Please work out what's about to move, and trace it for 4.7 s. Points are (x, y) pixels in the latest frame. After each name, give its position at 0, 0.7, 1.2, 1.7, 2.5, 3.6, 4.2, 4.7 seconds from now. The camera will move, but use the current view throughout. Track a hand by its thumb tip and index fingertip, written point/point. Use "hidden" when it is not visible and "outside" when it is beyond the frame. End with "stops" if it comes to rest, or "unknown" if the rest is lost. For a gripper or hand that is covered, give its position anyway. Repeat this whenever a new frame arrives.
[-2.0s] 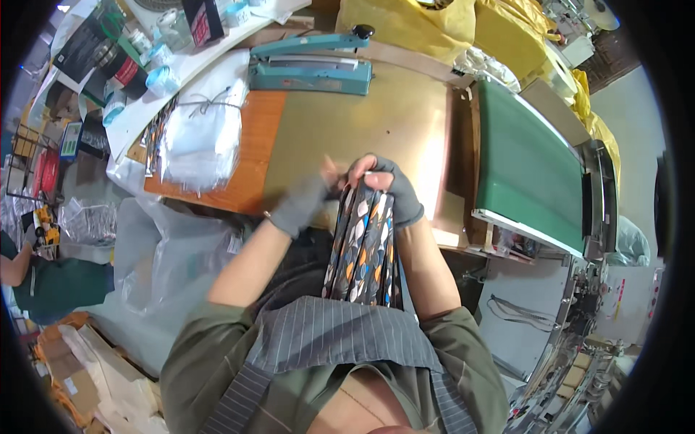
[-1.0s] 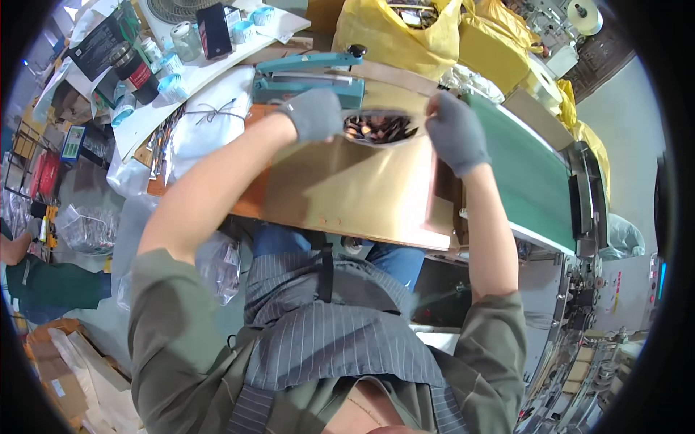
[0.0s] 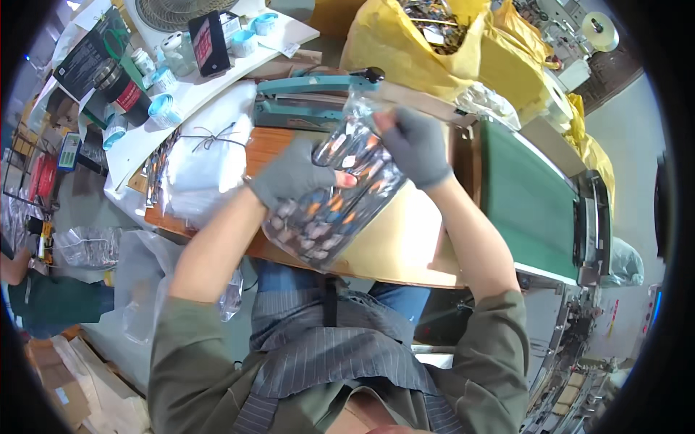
bundle of wrapped chopsticks: (335, 201) (314, 147) (304, 152) (255, 187) (296, 142) stops
bunch of bare wooden chopsticks: hidden hidden hidden hidden (533, 375) (519, 378) (578, 364) hidden
small clear plastic bag: (337, 193) (314, 158) (308, 157) (249, 181) (267, 183) stops
left hand: (352, 181)/(349, 153) (315, 141)/(312, 138) (309, 138)/(308, 136) (247, 151)/(247, 140) (432, 187)/(428, 181) (458, 244)/(447, 231) (604, 292)/(593, 283) unknown
right hand: (383, 119)/(393, 127) (367, 88)/(376, 93) (376, 99)/(383, 97) (478, 348)/(497, 351) (519, 397)/(530, 395) (511, 396)/(516, 391) (582, 357)/(578, 359) unknown

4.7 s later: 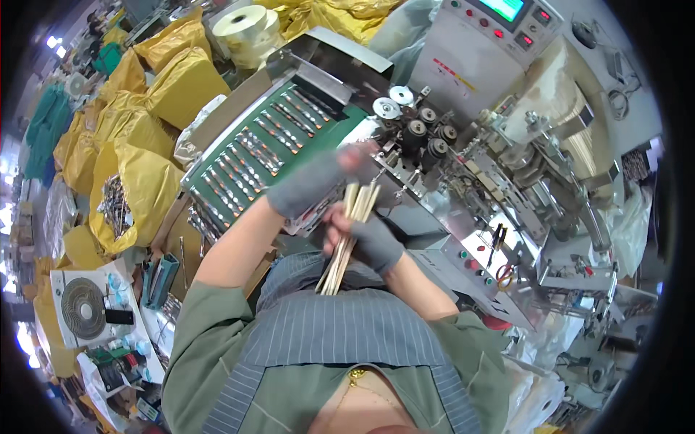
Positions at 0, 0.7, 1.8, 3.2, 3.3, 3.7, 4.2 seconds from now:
bundle of wrapped chopsticks: hidden hidden hidden (224, 223) (223, 228) (218, 250) (217, 263)
left hand: (348, 158)/(357, 154) (218, 234)/(232, 235) (242, 269)/(243, 273) (200, 266)/(193, 264) (206, 255)/(197, 253) (214, 250)/(201, 255) (200, 261)/(207, 257)
right hand: (338, 217)/(328, 214) (569, 120)/(573, 119) (429, 185)/(435, 187) (219, 230)/(224, 199) (217, 232)/(220, 208) (224, 186)/(235, 171) (207, 259)/(212, 250)

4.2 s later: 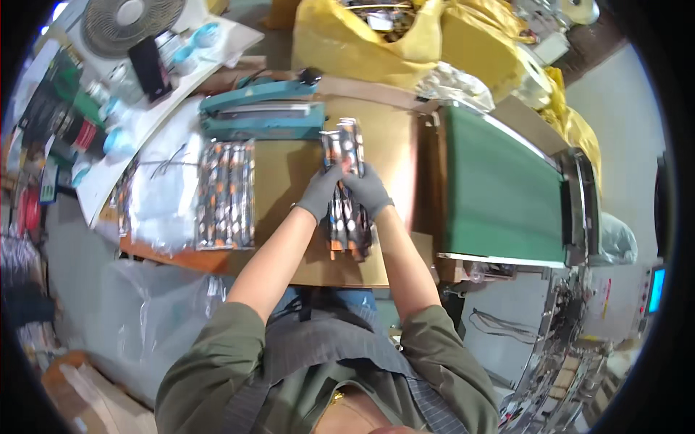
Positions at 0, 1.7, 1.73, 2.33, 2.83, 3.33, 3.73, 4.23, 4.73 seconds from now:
bundle of wrapped chopsticks: (346, 192) (297, 297) (304, 298) (311, 283) (339, 189) (345, 210) (280, 204) (264, 172) (265, 174)
small clear plastic bag: hidden (235, 225) (242, 227) (313, 271) (340, 190) (349, 209) (284, 192) (263, 167) (264, 172)
left hand: (343, 162)/(342, 168) (215, 222)/(227, 231) (205, 215)/(220, 228) (295, 310)/(285, 308) (297, 175)/(285, 178) (313, 171)/(322, 174) (293, 219)/(294, 164) (260, 137)/(263, 142) (225, 183)/(207, 171)
right hand: (345, 171)/(354, 170) (279, 239)/(272, 227) (290, 239)/(282, 228) (323, 305)/(315, 286) (391, 181)/(398, 173) (436, 181)/(439, 170) (320, 140)/(332, 152) (297, 72)/(310, 67) (315, 89)/(321, 91)

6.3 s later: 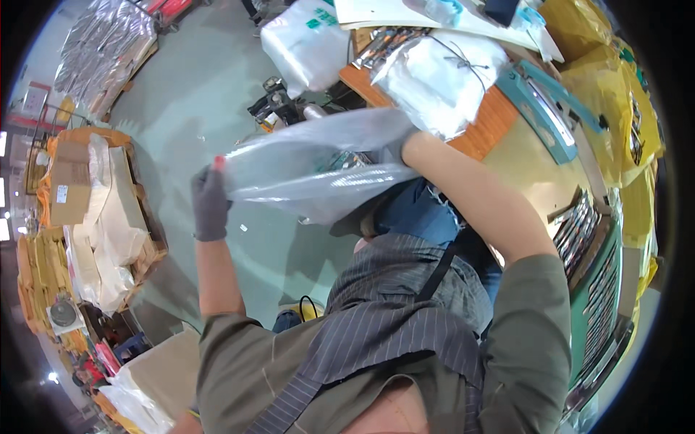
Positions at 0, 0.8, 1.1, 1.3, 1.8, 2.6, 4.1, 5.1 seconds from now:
bundle of wrapped chopsticks: (576, 230) (576, 230) (576, 230) (576, 230) (575, 221) (549, 207) (542, 263) (509, 281)
large translucent plastic sack: (315, 168) (314, 143) stops
small clear plastic bag: hidden hidden (479, 115) (526, 164) (573, 204) (535, 157) hidden (533, 259)
left hand: (219, 157)/(222, 184) (456, 85)/(450, 76) (481, 90)/(473, 100) (519, 175)/(514, 181) (561, 193)/(570, 181) (541, 202)/(550, 176) (554, 254)/(559, 244) (514, 270)/(511, 257)
right hand: (336, 110)/(315, 120) (498, 234)/(518, 221) (499, 236)/(519, 225) (515, 212)/(511, 202) (568, 222)/(588, 222) (589, 312)/(594, 314) (582, 236)/(587, 201) (535, 290)/(523, 257)

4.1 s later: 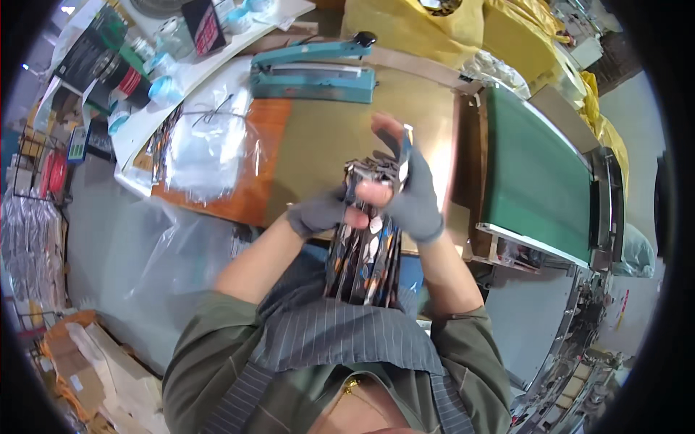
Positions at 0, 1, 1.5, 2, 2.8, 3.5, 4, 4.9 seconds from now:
bundle of wrapped chopsticks: (367, 233) (365, 266) (354, 258) (348, 255) (398, 137) (340, 133) (316, 117) (306, 138)
small clear plastic bag: hidden (370, 231) (357, 247) (348, 252) (398, 136) (339, 127) (316, 111) (306, 137)
left hand: (366, 219)/(385, 195) (352, 255)/(339, 246) (339, 245)/(337, 241) (332, 303)/(325, 295) (345, 80)/(346, 81) (355, 97)/(340, 46) (314, 94)/(316, 98) (291, 118)/(277, 118)
right hand: (363, 185)/(368, 131) (388, 259)/(369, 229) (352, 269)/(373, 235) (354, 295)/(355, 290) (459, 114)/(453, 116) (394, 94)/(404, 109) (340, 23)/(356, 20) (371, 139)/(389, 121)

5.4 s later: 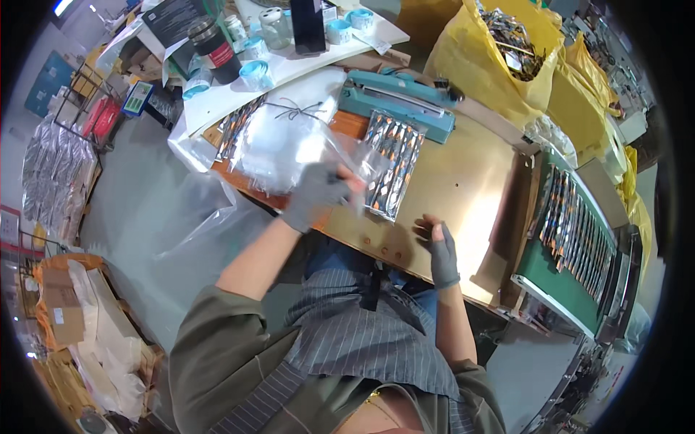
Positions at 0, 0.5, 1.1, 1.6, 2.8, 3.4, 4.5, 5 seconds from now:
pile of wrapped chopsticks: hidden (522, 206) (522, 206) (498, 192) (463, 185) (448, 176) stops
small clear plastic bag: (350, 163) (394, 320) (414, 242) (381, 150) (405, 154) (380, 142) (394, 137) (396, 136)
left hand: (356, 183)/(356, 186) (366, 225)/(382, 244) (415, 208)/(419, 217) (428, 170)/(421, 152) (449, 184)/(433, 163) (433, 178)/(428, 166) (433, 165)/(423, 148) (434, 166)/(425, 150)
right hand: (428, 228)/(421, 222) (430, 235)/(435, 243) (436, 238)/(440, 226) (489, 184)/(523, 184) (449, 260)/(468, 251) (442, 253)/(461, 245) stops

